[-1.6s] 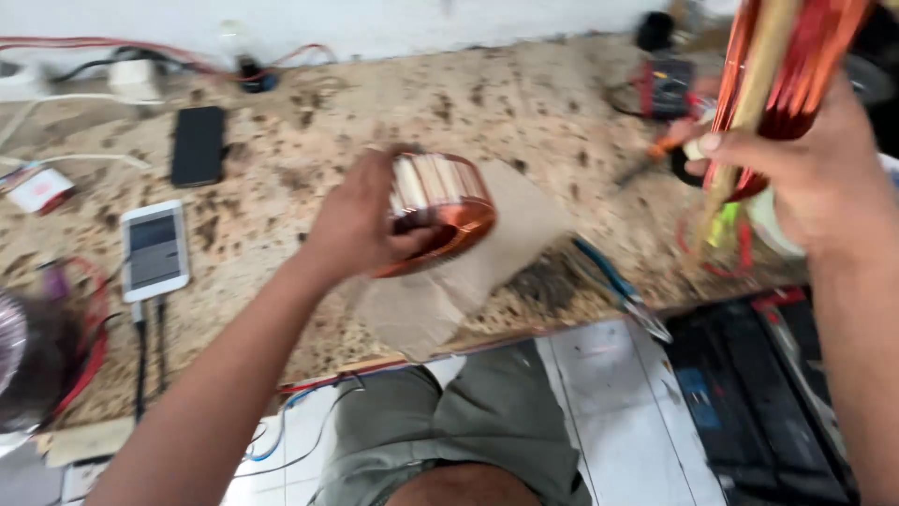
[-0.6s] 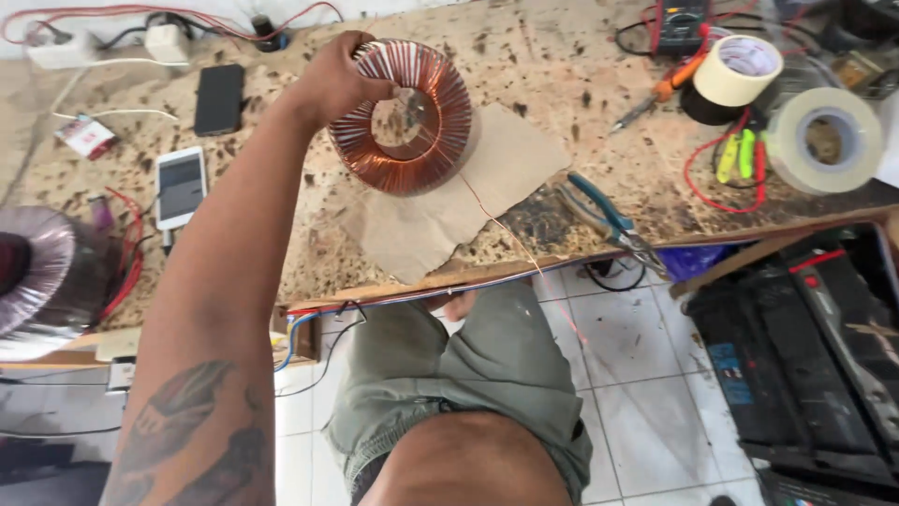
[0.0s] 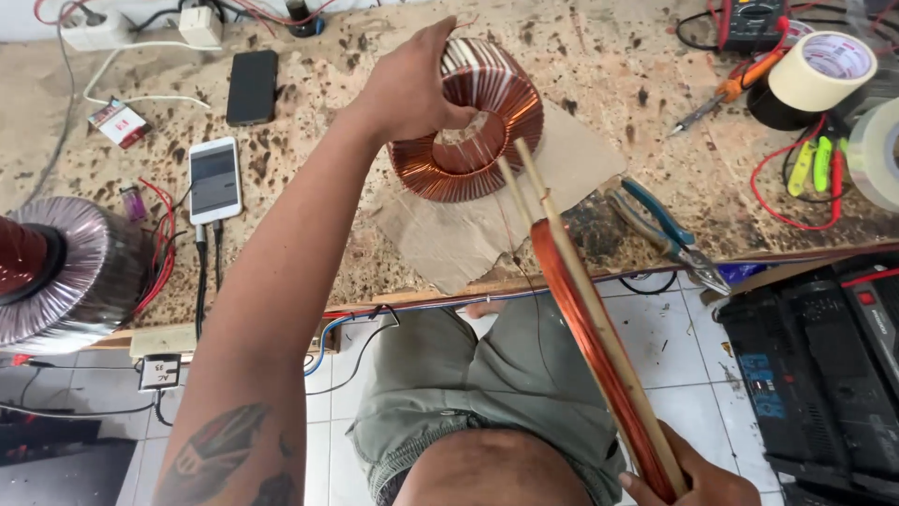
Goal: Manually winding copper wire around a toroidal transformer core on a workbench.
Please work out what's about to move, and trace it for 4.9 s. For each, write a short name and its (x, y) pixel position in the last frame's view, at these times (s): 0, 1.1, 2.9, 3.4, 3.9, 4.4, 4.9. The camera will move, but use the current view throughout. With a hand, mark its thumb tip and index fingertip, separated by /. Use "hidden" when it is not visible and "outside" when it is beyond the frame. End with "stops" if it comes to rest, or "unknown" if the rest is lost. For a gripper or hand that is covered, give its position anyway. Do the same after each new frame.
copper-wound toroidal core: (466, 122) (480, 150) (473, 131) (478, 134) (478, 131) (473, 116) (456, 77)
wooden shuttle wound with copper wire: (601, 351) (442, 101) (534, 8) stops
left hand: (475, 116)/(451, 15) (470, 168)/(469, 58) (462, 187)/(449, 66) (466, 199)/(447, 67) (466, 197)/(447, 64) (480, 167)/(442, 67) (427, 50)/(443, 71)
right hand: (620, 470)/(648, 414) (539, 115)/(507, 117) unknown

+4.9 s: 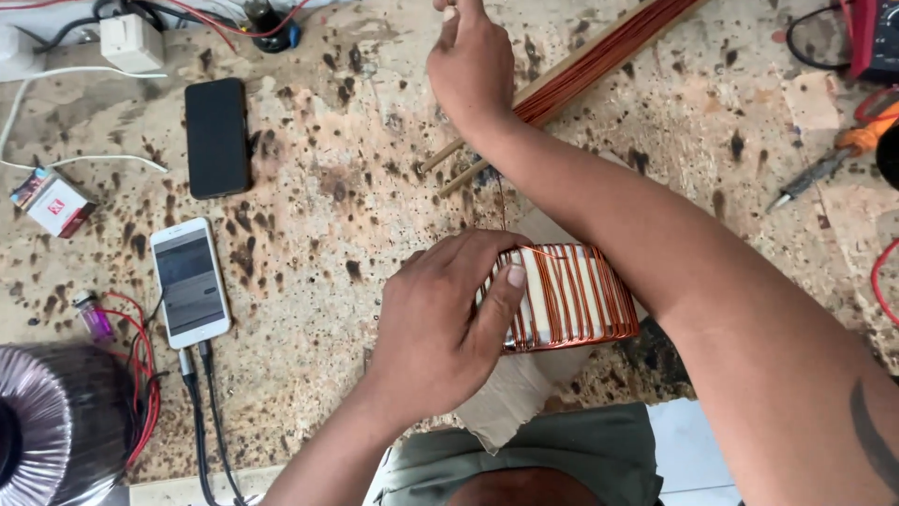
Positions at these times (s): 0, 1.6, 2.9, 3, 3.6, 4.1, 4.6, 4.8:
copper-wound toroidal core: (556, 297) (527, 316) (542, 299) (533, 304) (535, 372) (512, 341) (510, 352) (514, 311)
left hand: (514, 268)/(524, 253) (538, 275)/(531, 268) (498, 268)/(495, 221) (494, 267)/(488, 219) (533, 419)/(505, 278) (559, 462)/(516, 363) (546, 419)/(510, 268) (538, 322)/(500, 245)
right hand: (455, 56)/(432, 10) (665, 106)/(609, 93) (510, 213)/(505, 230) (502, 224)/(495, 214) (547, 285)/(541, 272) (560, 334)/(550, 332) (536, 293)/(537, 282) (520, 243)/(520, 223)

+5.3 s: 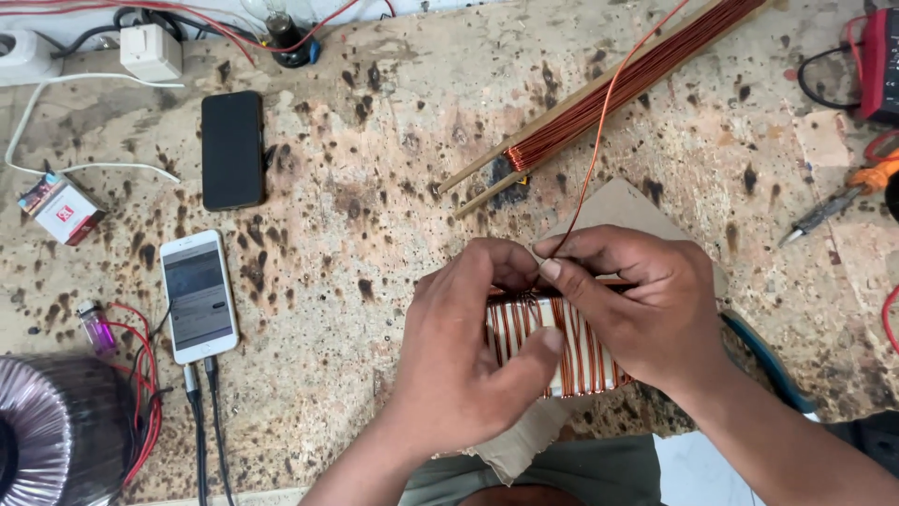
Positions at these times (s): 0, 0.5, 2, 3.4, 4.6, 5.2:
copper-wound toroidal core: (545, 342) (541, 355) (563, 353) (572, 325) (537, 277) (524, 285)
wooden shuttle wound with copper wire: (639, 73) (639, 73) (639, 73) (639, 73) hidden outside
left hand: (547, 334)/(532, 283) (557, 414)/(523, 294) (564, 408)/(542, 298) (557, 368)/(539, 276) (542, 320)/(513, 189) (531, 287)/(502, 183)
right hand: (547, 270)/(547, 251) (570, 281)/(550, 267) (621, 505)/(578, 489) (604, 460)/(584, 409) unknown

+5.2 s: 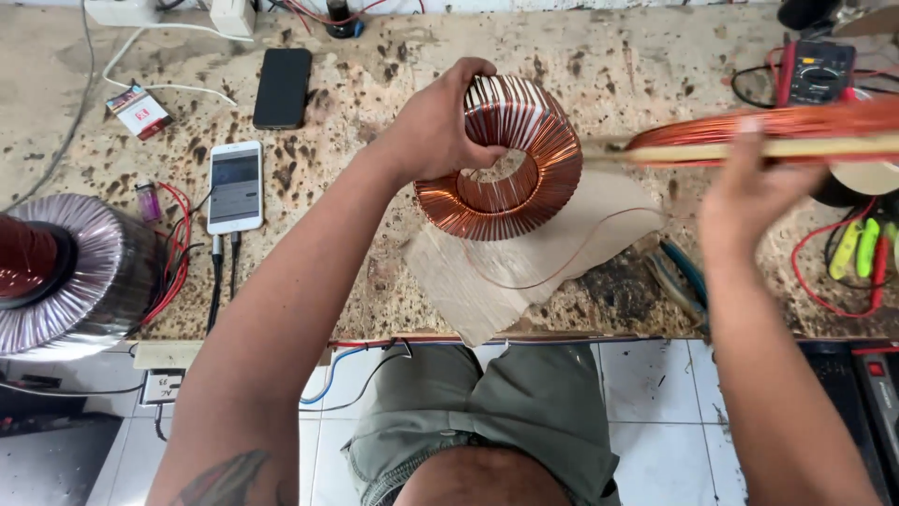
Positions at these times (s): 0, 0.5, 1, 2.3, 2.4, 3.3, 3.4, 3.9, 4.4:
copper-wound toroidal core: (500, 159) (496, 156) (501, 152) (518, 180) (516, 181) (508, 162) stops
wooden shuttle wound with copper wire: (780, 141) (815, 303) (599, 384) (486, 109) (504, 92) outside stops
left hand: (505, 156)/(490, 74) (496, 138)/(482, 66) (498, 136)/(479, 66) (495, 224)/(502, 127) (494, 230)/(501, 131) (505, 209)/(480, 109) (508, 205)/(480, 103) (493, 203)/(484, 116) (509, 182)/(483, 117)
right hand: (714, 133)/(780, 115) (821, 500)/(737, 396) (625, 489)/(573, 434) (477, 127)/(464, 134) (493, 127)/(483, 120) (539, 132)/(509, 146) (536, 144)/(524, 150) unknown

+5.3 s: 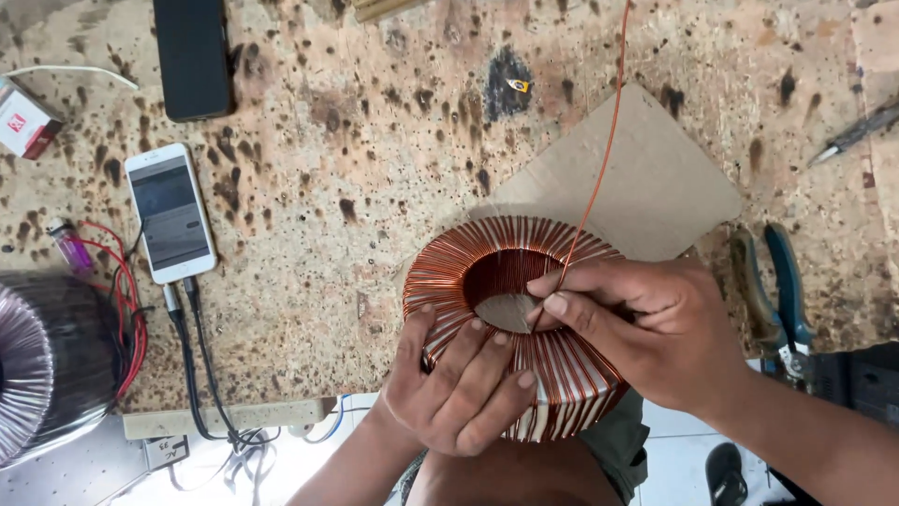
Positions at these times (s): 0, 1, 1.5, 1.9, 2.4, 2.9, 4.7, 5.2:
copper-wound toroidal core: (517, 326) (511, 308) (529, 223) (552, 218) (555, 207) (559, 217) (528, 185) (513, 181)
wooden shuttle wound with copper wire: (386, 6) (386, 6) (386, 6) (386, 6) (386, 6) (386, 6) outside outside
left hand: (528, 384)/(521, 375) (490, 293)/(494, 239) (533, 270)/(480, 136) (555, 268)/(485, 151) (542, 259)/(490, 149) (524, 288)/(513, 136) (534, 206)/(468, 44) (521, 186)/(458, 39)
right hand: (551, 303)/(536, 288) (555, 264)/(539, 253) (544, 207)/(527, 191) (624, 373)/(581, 331) (606, 403)/(554, 378) (555, 326)/(523, 299) outside outside

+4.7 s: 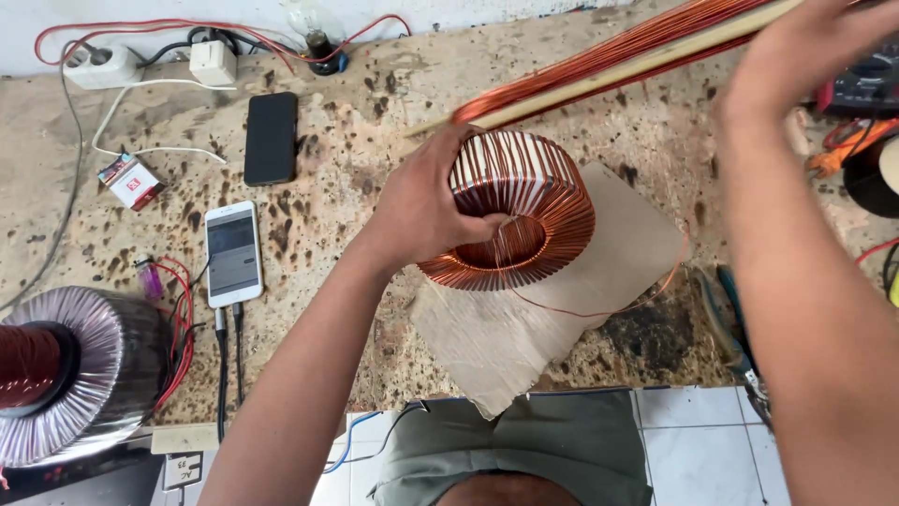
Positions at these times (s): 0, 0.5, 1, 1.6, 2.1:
wooden shuttle wound with copper wire: (660, 49) (687, 39) (877, 284) outside (868, 209)
left hand: (516, 224)/(469, 120) (506, 210)/(462, 117) (505, 208)/(466, 123) (508, 213)/(463, 120) (503, 201)/(463, 117)
right hand: outside outside outside outside (873, 190)/outside

